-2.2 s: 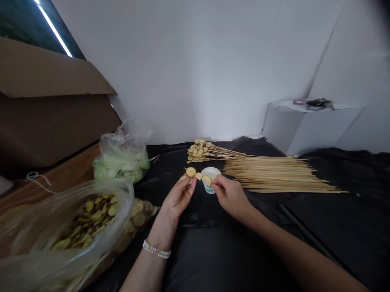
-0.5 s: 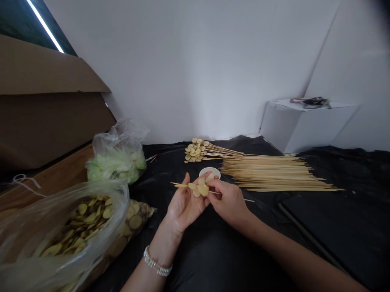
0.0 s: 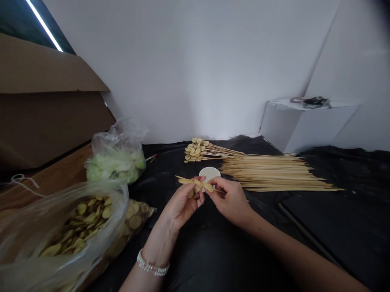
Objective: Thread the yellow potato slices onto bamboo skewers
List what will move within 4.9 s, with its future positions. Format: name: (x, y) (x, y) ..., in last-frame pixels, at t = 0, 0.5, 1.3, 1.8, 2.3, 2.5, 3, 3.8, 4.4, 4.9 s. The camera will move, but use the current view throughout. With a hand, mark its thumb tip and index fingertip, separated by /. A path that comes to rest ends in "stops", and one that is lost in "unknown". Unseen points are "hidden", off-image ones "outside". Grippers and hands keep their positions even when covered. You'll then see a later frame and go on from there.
left hand: (198, 181)/(201, 178) (206, 186)/(204, 187) (200, 181)/(200, 181) (190, 178)/(189, 177) (198, 182)/(198, 177) (204, 185)/(204, 179) (183, 176)/(182, 173) (177, 173)/(179, 169) (179, 173)/(180, 170) (185, 174)/(184, 173)
right hand: (210, 190)/(207, 189) (210, 188)/(210, 191) (213, 185)/(209, 172) (212, 184)/(205, 176) (208, 188)/(201, 181) (209, 188)/(200, 183) (212, 186)/(209, 190) (212, 187)/(211, 194) stops

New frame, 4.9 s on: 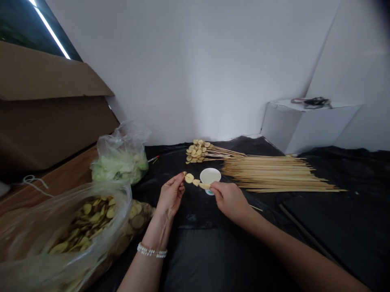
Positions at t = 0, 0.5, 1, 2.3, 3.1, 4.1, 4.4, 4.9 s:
bamboo skewer with potato slices: (218, 191) (218, 190) (217, 189) (216, 153) (213, 147) hidden hidden hidden
round yellow potato slice: hidden hidden hidden hidden (178, 192) (187, 185) (186, 188) (184, 180)
left hand: (186, 175)/(185, 173) (187, 175)/(186, 174) (186, 175)/(186, 172) (181, 175)/(188, 176) (176, 178)/(182, 173) (185, 185)/(184, 173) (184, 180)/(185, 174) (183, 179)/(186, 175)
right hand: (214, 189)/(212, 196) (213, 189)/(213, 197) (212, 188)/(212, 196) (220, 153)/(217, 154) (215, 146)/(213, 147) (245, 183)/(243, 187) (254, 172)/(251, 176) (264, 187)/(263, 189)

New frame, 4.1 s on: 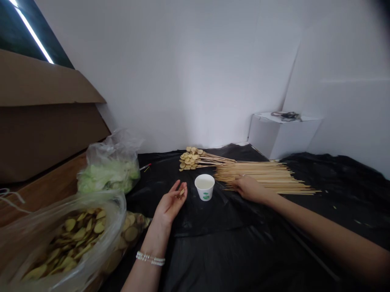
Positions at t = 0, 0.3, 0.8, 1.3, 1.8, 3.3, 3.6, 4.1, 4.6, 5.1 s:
bamboo skewer: hidden hidden hidden (266, 186) (235, 186) (237, 195) (238, 197) (237, 201) (237, 204) (238, 207)
round yellow potato slice: (182, 192) (182, 195) (180, 188) (184, 188) (182, 186) (188, 185) (189, 186) (191, 187) (192, 187) (194, 188)
left hand: (181, 192)/(179, 181) (179, 187)/(180, 181) (178, 186)/(181, 183) (181, 189)/(185, 180) (181, 187)/(182, 180) (188, 187)/(188, 182) (190, 188)/(190, 184) (193, 186)/(191, 184) (195, 187)/(193, 185) (197, 186)/(195, 185)
right hand: (237, 188)/(236, 192) (244, 177)/(242, 180) (254, 190)/(253, 193) (250, 182)/(250, 184) (207, 179)/(201, 172) (206, 192)/(198, 186) (206, 194)/(199, 187) (207, 196)/(201, 190) (207, 197)/(203, 196) (207, 197)/(205, 199)

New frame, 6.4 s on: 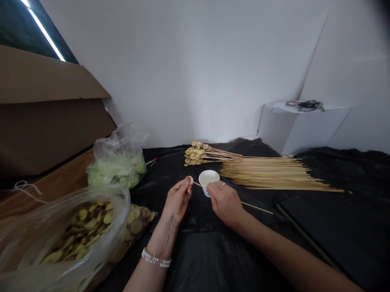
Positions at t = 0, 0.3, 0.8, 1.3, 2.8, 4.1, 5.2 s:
bamboo skewer: (232, 198) (233, 199) (232, 205) (235, 203) (224, 197) (222, 193) (220, 193)
round yellow potato slice: (190, 180) (190, 180) (192, 181) (196, 183) (201, 185) (207, 178) (206, 180)
left hand: (192, 179)/(191, 179) (193, 179)/(191, 179) (195, 180)/(194, 180) (200, 182)/(199, 184) (206, 186)/(206, 188) (206, 190)/(203, 182) (202, 183)/(203, 182)

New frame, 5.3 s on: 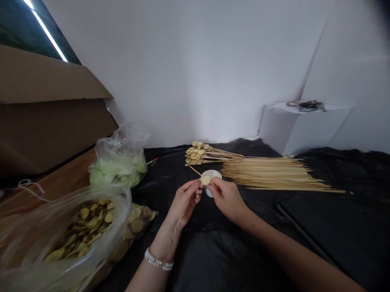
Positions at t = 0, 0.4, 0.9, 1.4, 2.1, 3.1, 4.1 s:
round yellow potato slice: (206, 180) (203, 183) (202, 185) stops
small potato wedge: (201, 186) (187, 174) (180, 174) (183, 174) (183, 174) stops
left hand: (201, 183)/(200, 181) (188, 179)/(186, 176) (179, 176)/(181, 174) (181, 176)/(182, 174) (183, 176)/(184, 175) (185, 177)/(185, 177) (183, 174)/(186, 177)

